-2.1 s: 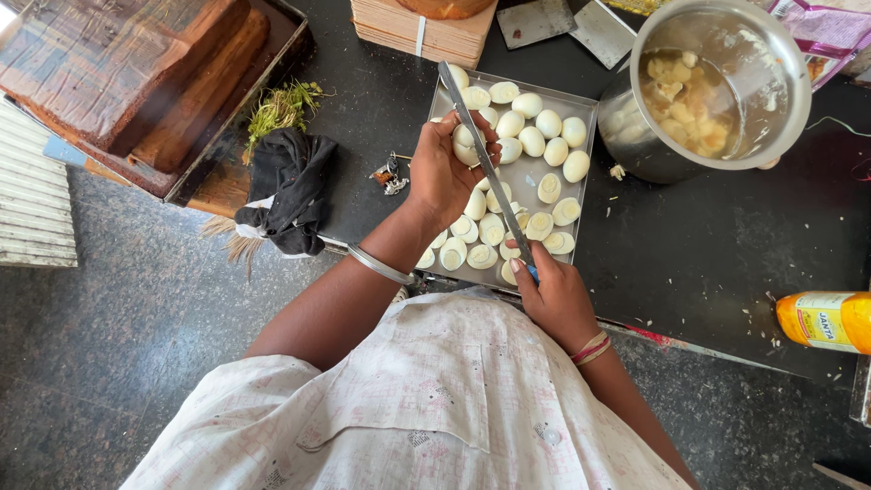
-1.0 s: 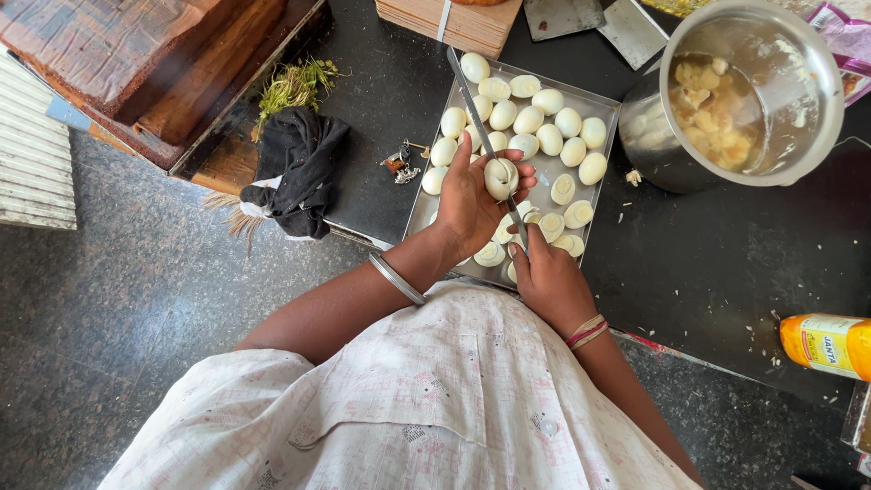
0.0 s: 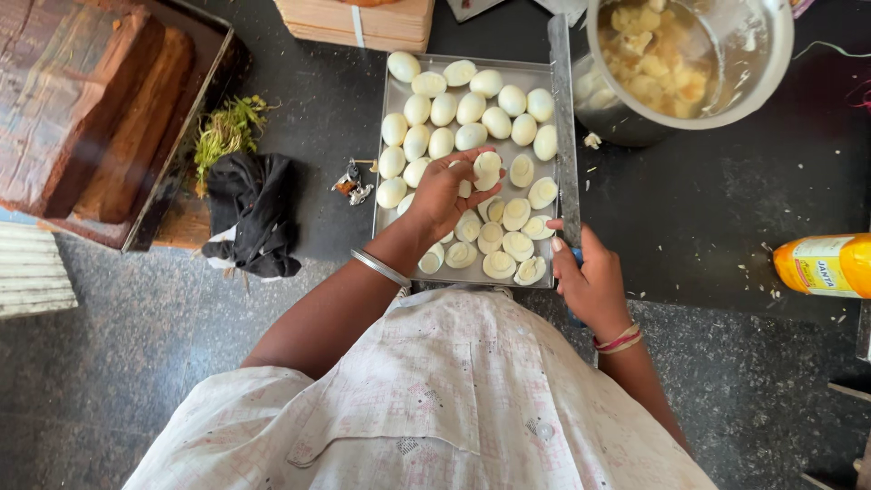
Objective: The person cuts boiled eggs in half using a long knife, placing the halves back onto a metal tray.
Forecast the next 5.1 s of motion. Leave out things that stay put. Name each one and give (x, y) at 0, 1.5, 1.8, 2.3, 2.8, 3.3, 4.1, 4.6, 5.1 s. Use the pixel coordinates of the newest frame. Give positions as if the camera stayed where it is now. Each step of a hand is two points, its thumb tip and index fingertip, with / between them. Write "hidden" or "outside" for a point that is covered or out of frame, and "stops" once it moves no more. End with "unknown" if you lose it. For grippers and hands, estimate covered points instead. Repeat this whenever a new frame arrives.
long knife with blue handle: (568, 170) (550, 170) (552, 171) (550, 176) (541, 181) (551, 180) (549, 186) (554, 189) (562, 190)
peeled boiled egg: (485, 171) (475, 140) (478, 132) (479, 144) (476, 138) (483, 141) (472, 147) stops
left hand: (474, 174)/(493, 153) (474, 155)/(486, 145) (480, 151)/(496, 125) (489, 128)/(503, 127) (485, 148)/(499, 135) (469, 145)/(483, 137) (468, 149)/(475, 126) (497, 138)/(504, 134) (498, 142)/(498, 141)
right hand: (555, 241)/(547, 225) (545, 242)/(536, 226) (546, 242)/(539, 227) (546, 245)/(538, 229) (540, 251)/(531, 237) (545, 253)/(537, 237) (546, 256)/(537, 240) (549, 260)/(541, 243) (555, 259)/(547, 243)

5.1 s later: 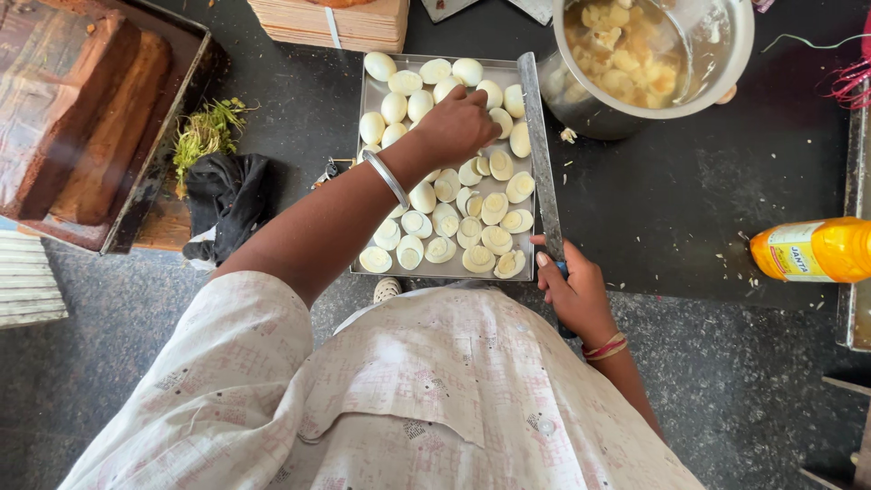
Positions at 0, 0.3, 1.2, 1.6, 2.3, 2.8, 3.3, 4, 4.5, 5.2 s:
long knife with blue handle: (544, 188) (542, 186) (535, 186) (529, 191) (525, 176) (546, 193) (548, 218) (493, 148) (455, 167) (453, 185)
peeled boiled egg: (426, 175) (426, 175) (426, 175) (426, 175) hidden hidden (483, 152) (481, 186) (414, 124) (434, 186)
left hand: (481, 142)/(481, 142) (462, 136)/(463, 120) (444, 173)/(459, 145) (442, 162)/(467, 151) (445, 182)/(434, 155) (457, 181)/(459, 145) (478, 175)/(480, 140) (480, 185)/(500, 163) (416, 129)/(431, 96) (454, 183)/(458, 163)
right hand: (540, 257)/(533, 241) (539, 256)/(532, 240) (537, 252)/(528, 237) (534, 259)/(524, 244) (530, 246)/(524, 232) (535, 262)/(530, 242) (528, 291)/(527, 271) (488, 235)/(485, 218) (471, 259)/(468, 240) (472, 263)/(464, 251)

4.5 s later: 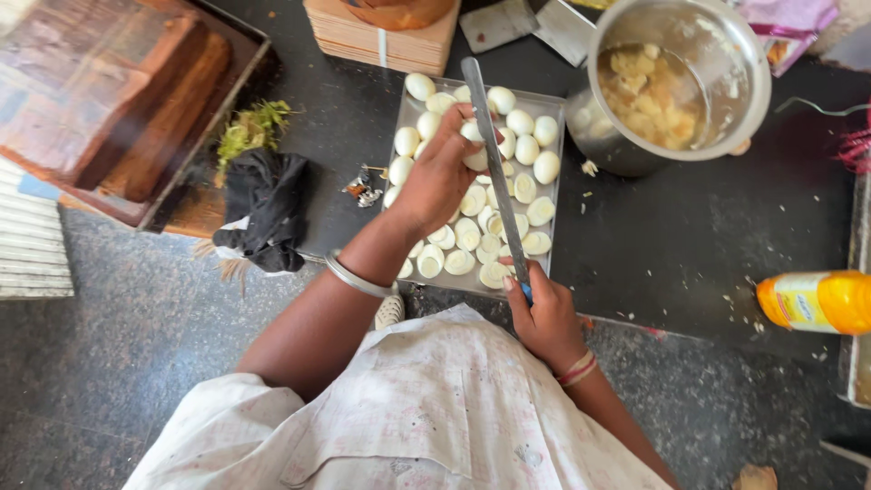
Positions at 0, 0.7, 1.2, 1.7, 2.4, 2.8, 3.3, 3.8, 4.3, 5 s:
long knife with blue handle: (501, 188) (494, 204) (483, 207) (479, 219) (557, 220) (551, 225) (550, 236) (542, 242) (548, 245) (549, 251)
peeled boiled egg: (475, 143) (482, 204) (474, 208) (473, 218) (473, 195) (467, 178) (448, 144) (463, 156) (457, 150) (457, 150)
left hand: (468, 148)/(486, 118) (500, 203)/(503, 184) (494, 197)/(500, 179) (481, 199)/(484, 182) (455, 182)/(475, 175) (465, 174)/(478, 178) (446, 162)/(446, 136) (456, 176)/(465, 158) (475, 142)/(473, 132) (424, 159)/(413, 137)
right hand: (507, 277)/(505, 259) (504, 282)/(496, 269) (501, 282)/(495, 268) (501, 286)/(497, 273) (545, 274)/(529, 266) (540, 281)/(524, 271) (538, 287)/(523, 277) (534, 291)/(518, 281) (538, 296)/(524, 285) (541, 297)/(526, 290)

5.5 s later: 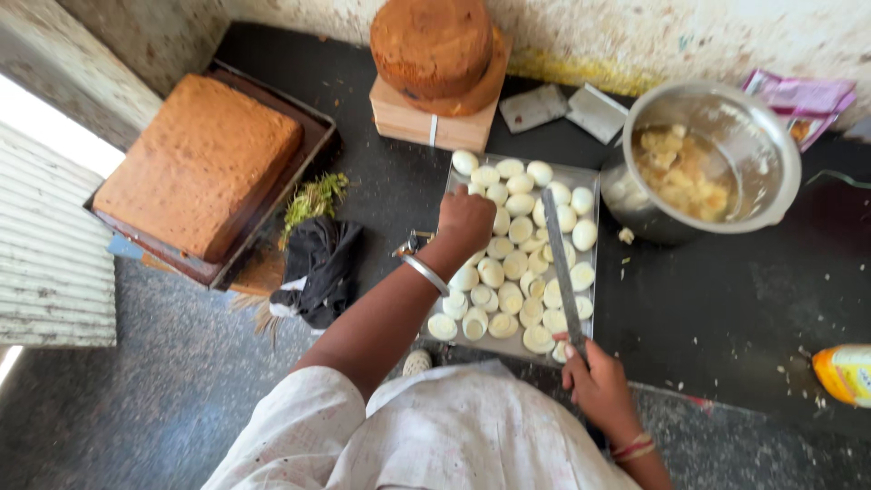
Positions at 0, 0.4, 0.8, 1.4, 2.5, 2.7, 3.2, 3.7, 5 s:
long knife with blue handle: (568, 299) (571, 292) (554, 280) (503, 222) (487, 253) (487, 255) (495, 254) (485, 253) (492, 253)
peeled boiled egg: (478, 200) (489, 190) (513, 261) (491, 244) (448, 194) (462, 224) (492, 259) (477, 246) (477, 257)
left hand: (480, 219)/(481, 211) (494, 208)/(488, 188) (507, 248)/(523, 240) (482, 236)/(495, 223) (437, 182)/(447, 167) (453, 216)/(464, 199) (488, 254)/(500, 241) (482, 231)/(484, 225) (453, 218)/(495, 230)
right hand: (567, 346)/(553, 337) (569, 343)/(554, 334) (556, 336)/(538, 327) (511, 281)/(506, 286) (505, 309)/(501, 315) (505, 313)/(501, 315) (508, 309)/(504, 312) (505, 328)/(504, 296) (522, 315)/(510, 297)

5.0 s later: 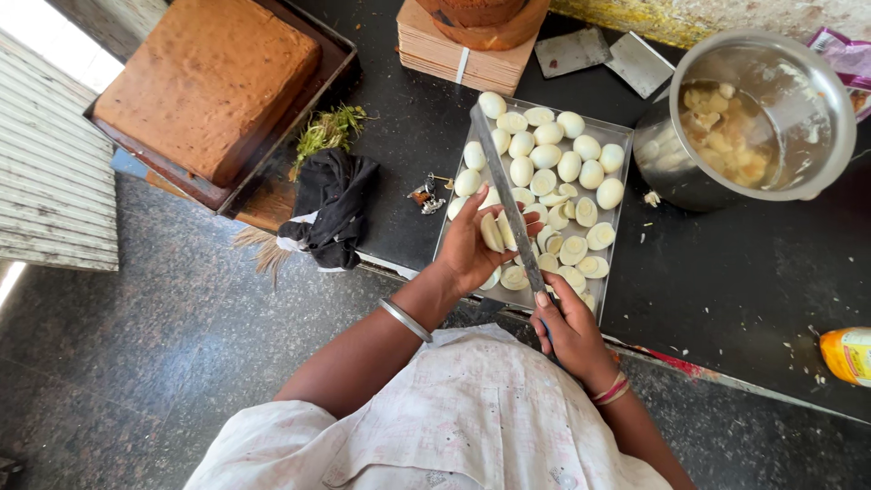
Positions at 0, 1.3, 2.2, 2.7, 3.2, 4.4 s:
long knife with blue handle: (516, 229) (592, 248) (583, 245) (574, 246) (581, 241) (546, 206)
peeled boiled egg: (499, 231) (497, 153) (471, 191) (473, 184) hidden (486, 180)
peeled boiled egg: (467, 181) (467, 181) hidden hidden (486, 177) (536, 202)
left hand: (480, 186)/(522, 205) (491, 164)/(499, 148) (476, 202)/(464, 184) (480, 203)/(459, 175) (485, 177)/(501, 167) (530, 204)/(551, 188)
right hand: (538, 297)/(527, 277) (584, 306)/(576, 287) (577, 296)/(570, 277) (570, 300)/(564, 282) (578, 301)/(570, 280) (548, 285)/(559, 293)

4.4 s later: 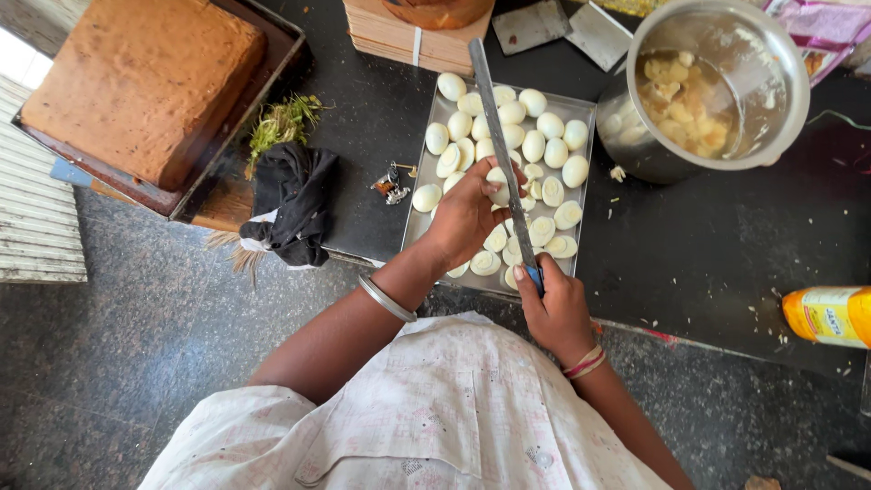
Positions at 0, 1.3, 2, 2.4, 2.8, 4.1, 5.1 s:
long knife with blue handle: (510, 188) (505, 187) (512, 199) (512, 202) (551, 203) (588, 209) (537, 156)
peeled boiled egg: (501, 185) (474, 236) (409, 228) (386, 224) (429, 242) (444, 242) (444, 242)
peeled boiled egg: (448, 220) (448, 220) (448, 220) (448, 220) (448, 220) (457, 219) (505, 219)
left hand: (493, 187)/(514, 170) (458, 236)/(482, 218) (409, 231)/(423, 224) (399, 229)/(395, 226) (431, 257)/(433, 241) (454, 226)/(454, 197) (496, 215)/(512, 194)
right hand: (517, 268)/(529, 275) (519, 273)/(518, 281) (527, 281)/(520, 291) (529, 280)/(526, 291) (553, 270)/(543, 282) (574, 277)/(563, 287) (528, 237)/(522, 244)

